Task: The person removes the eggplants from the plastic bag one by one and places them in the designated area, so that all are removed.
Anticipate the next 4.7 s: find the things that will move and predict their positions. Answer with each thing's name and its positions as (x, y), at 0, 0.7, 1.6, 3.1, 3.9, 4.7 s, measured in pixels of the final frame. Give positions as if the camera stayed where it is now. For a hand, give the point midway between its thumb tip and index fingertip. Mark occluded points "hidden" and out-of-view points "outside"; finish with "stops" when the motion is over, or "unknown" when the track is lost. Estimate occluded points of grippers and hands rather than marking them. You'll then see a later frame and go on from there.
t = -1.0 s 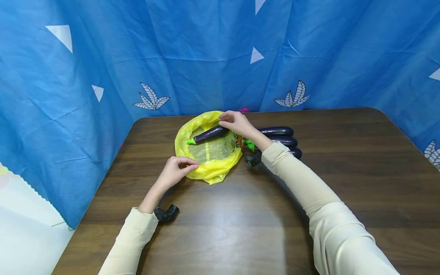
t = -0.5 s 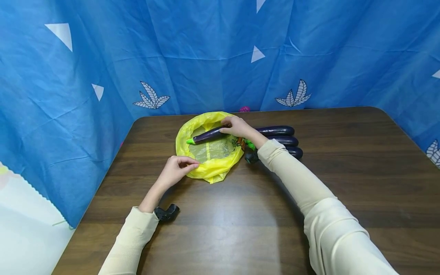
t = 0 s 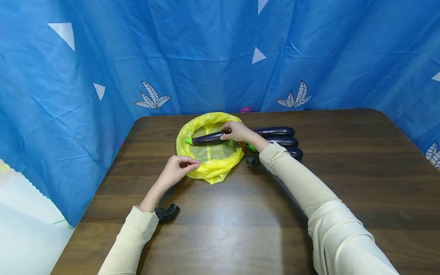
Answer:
purple eggplant with green stem: (211, 138) (211, 138) (212, 137) (251, 154) (275, 162) (277, 163)
right hand: (219, 134) (220, 135) (220, 135) (267, 153) (293, 164) (295, 166)

